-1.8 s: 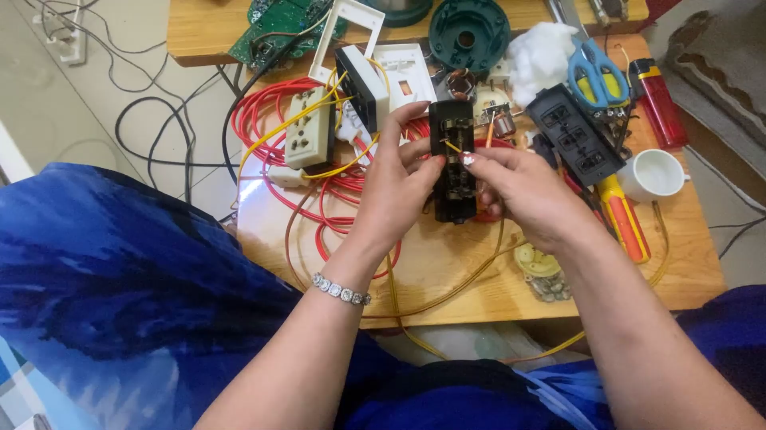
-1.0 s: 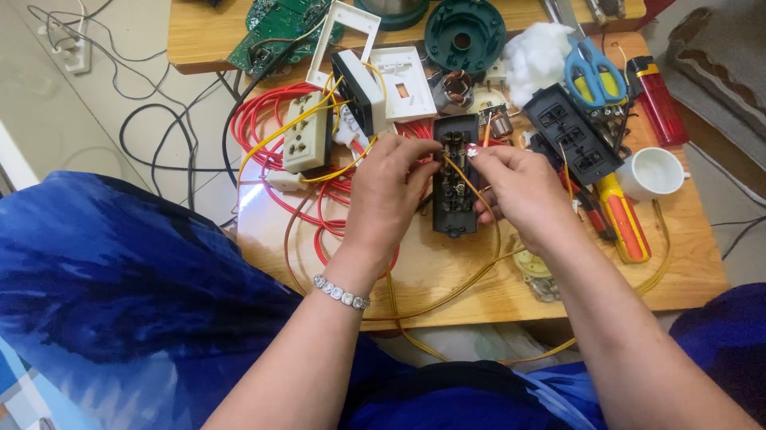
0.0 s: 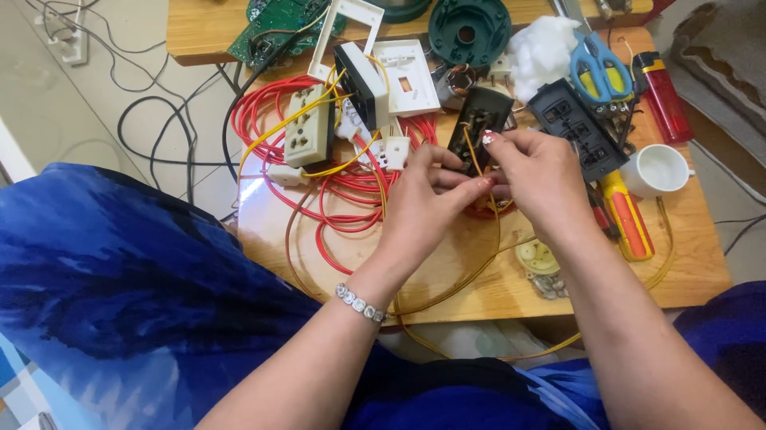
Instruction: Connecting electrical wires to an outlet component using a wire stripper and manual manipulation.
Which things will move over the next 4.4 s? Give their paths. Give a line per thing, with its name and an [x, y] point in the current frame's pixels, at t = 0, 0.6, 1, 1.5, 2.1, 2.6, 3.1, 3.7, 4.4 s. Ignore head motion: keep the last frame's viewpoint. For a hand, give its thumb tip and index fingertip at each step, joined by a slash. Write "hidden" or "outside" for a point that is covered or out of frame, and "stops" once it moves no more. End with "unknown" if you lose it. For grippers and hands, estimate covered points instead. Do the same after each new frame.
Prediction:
black outlet housing with metal contacts: [478, 134] [482, 112] [470, 126] [473, 123] [514, 175] [506, 142] [508, 133] [503, 135] [475, 185]
long yellow electrical wire: [474, 159] [457, 143] [453, 169] [455, 168] [459, 232] [471, 238] [481, 237] [473, 244] [491, 221]
left hand: [489, 187]/[460, 170] [467, 157]/[446, 130] [439, 136]/[441, 134] [466, 121]/[460, 118] [507, 158]/[502, 149] [507, 160]/[505, 150] [501, 162]/[498, 159] [493, 168]/[493, 159] [465, 193]/[456, 170]
right hand: [493, 138]/[489, 143] [489, 135]/[483, 124] [477, 155]/[473, 135] [469, 172]/[475, 136] [519, 113]/[480, 137] [506, 128]/[506, 110] [493, 130]/[509, 101] [495, 138]/[508, 98] [483, 145]/[482, 136]

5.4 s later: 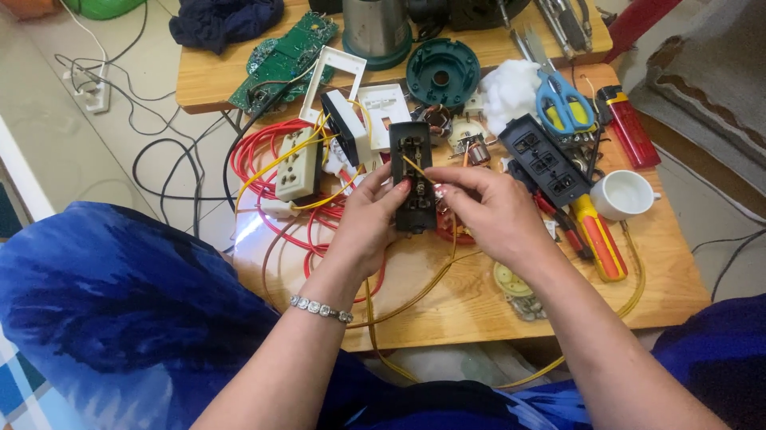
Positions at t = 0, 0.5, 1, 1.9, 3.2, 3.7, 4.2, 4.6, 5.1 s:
black outlet housing with metal contacts: [413, 177] [406, 167] [406, 156] [397, 143] [392, 144] [395, 140] [401, 138] [402, 132] [397, 133]
long yellow electrical wire: [423, 174] [410, 175] [403, 171] [387, 152] [397, 181] [408, 180] [413, 180] [410, 168] [406, 169]
left hand: [409, 183]/[398, 162] [403, 179]/[390, 160] [401, 176]/[393, 154] [391, 161]/[387, 141] [385, 158]/[371, 123] [391, 159]/[366, 121] [402, 169]/[367, 116] [408, 181]/[370, 103] [402, 179]/[369, 106]
right hand: [447, 195]/[427, 175] [431, 200]/[413, 181] [417, 202]/[408, 183] [416, 209]/[399, 189] [431, 216]/[433, 174] [431, 202]/[431, 173] [439, 196]/[436, 174] [446, 198]/[434, 174] [449, 200]/[452, 143]

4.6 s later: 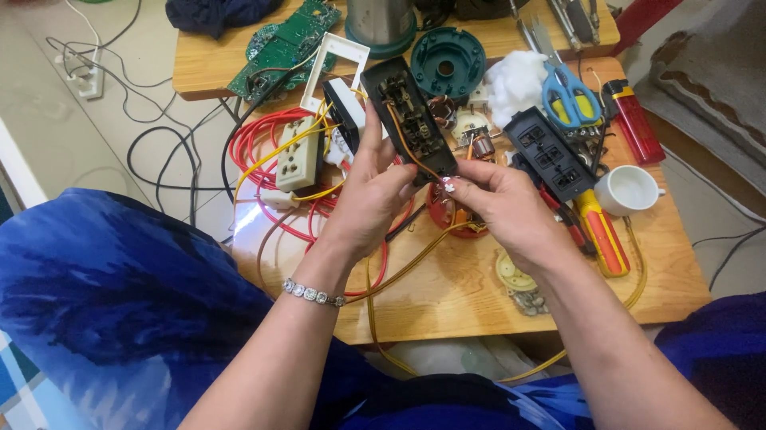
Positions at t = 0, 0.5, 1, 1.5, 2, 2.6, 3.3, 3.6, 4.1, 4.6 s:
long yellow electrical wire: [414, 159] [411, 160] [400, 149] [401, 156] [401, 156] [412, 165] stops
left hand: [413, 172]/[375, 90] [407, 170]/[374, 94] [402, 168]/[367, 88] [394, 137]/[367, 87] [389, 136]/[369, 90] [397, 155]/[369, 88] [398, 157]/[390, 100] [401, 164]/[366, 108] [401, 160]/[365, 100] [401, 158]/[376, 96]
right hand: [451, 190]/[439, 166] [454, 191]/[458, 134] [439, 187]/[419, 168] [440, 183]/[418, 164] [445, 182]/[421, 165] [447, 184]/[445, 174] [447, 187]/[439, 174] [446, 188]/[435, 177] [452, 186]/[440, 193] [448, 185]/[435, 206]

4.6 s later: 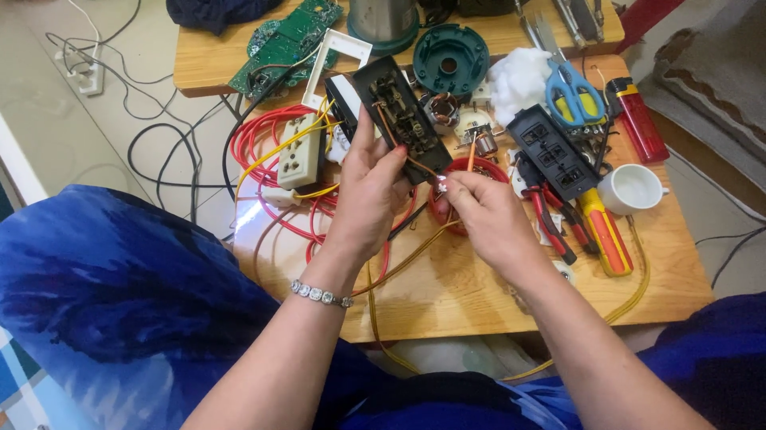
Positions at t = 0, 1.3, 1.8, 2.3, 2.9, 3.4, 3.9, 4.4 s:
black outlet housing with metal contacts: [401, 119] [417, 141] [420, 150] stops
left hand: [400, 156]/[375, 94] [416, 171]/[384, 116] [416, 175]/[386, 127] [418, 174]/[387, 125] [419, 176]/[391, 125] [414, 174]/[384, 125] stops
right hand: [448, 184]/[434, 205] [435, 191]/[438, 197] [437, 194]/[441, 206] [435, 195]/[440, 204] [432, 194]/[439, 205] [430, 194]/[434, 195] [431, 202]/[446, 173] [432, 198]/[448, 173]

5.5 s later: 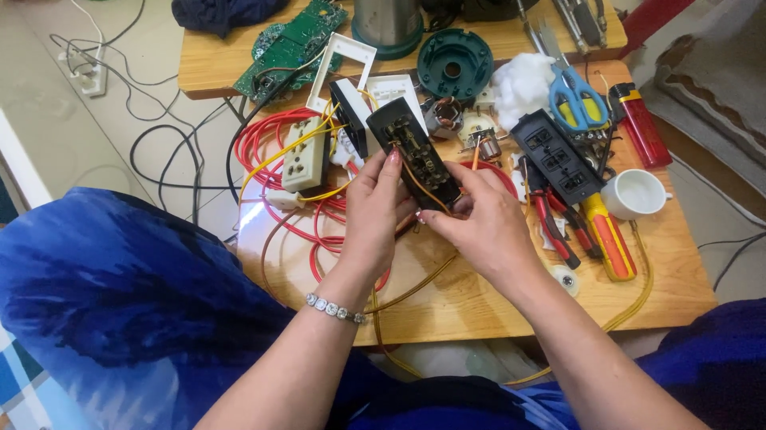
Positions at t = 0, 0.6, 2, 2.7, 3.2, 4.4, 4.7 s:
black outlet housing with metal contacts: [414, 155] [406, 156] [413, 183] [418, 192] [422, 201] [419, 219] [421, 219]
long yellow electrical wire: [421, 188] [419, 185] [447, 174] [435, 173] [436, 176] [435, 191] [434, 190]
left hand: [394, 156]/[402, 143] [389, 158]/[384, 138] [399, 170]/[385, 144] [410, 175]/[405, 141] [413, 179]/[419, 151] [417, 195]/[426, 190] [416, 198]/[424, 191]
right hand: [424, 221]/[448, 167] [436, 216]/[459, 149] [475, 194]/[458, 172] [453, 191]/[434, 175] [448, 186]/[445, 173] [448, 194]/[444, 186] [448, 193]/[445, 186]

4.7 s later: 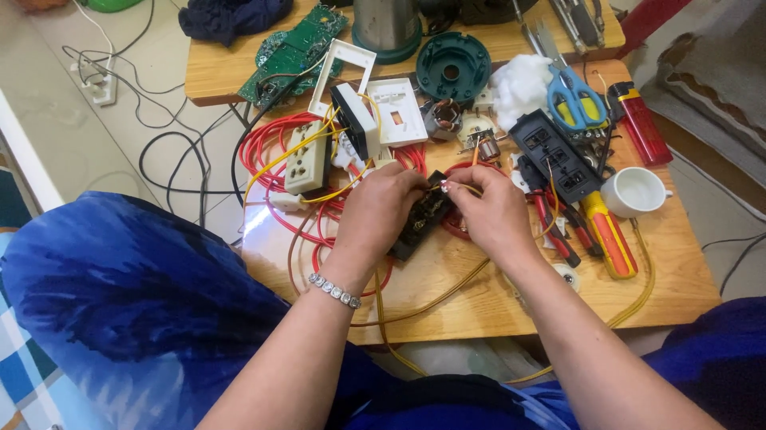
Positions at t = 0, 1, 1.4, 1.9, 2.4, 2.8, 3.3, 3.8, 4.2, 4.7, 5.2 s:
black outlet housing with metal contacts: [423, 216] [424, 214] [424, 220] [426, 219] [426, 220] [426, 220] [427, 225] [428, 227] [432, 225] [441, 211] [419, 220]

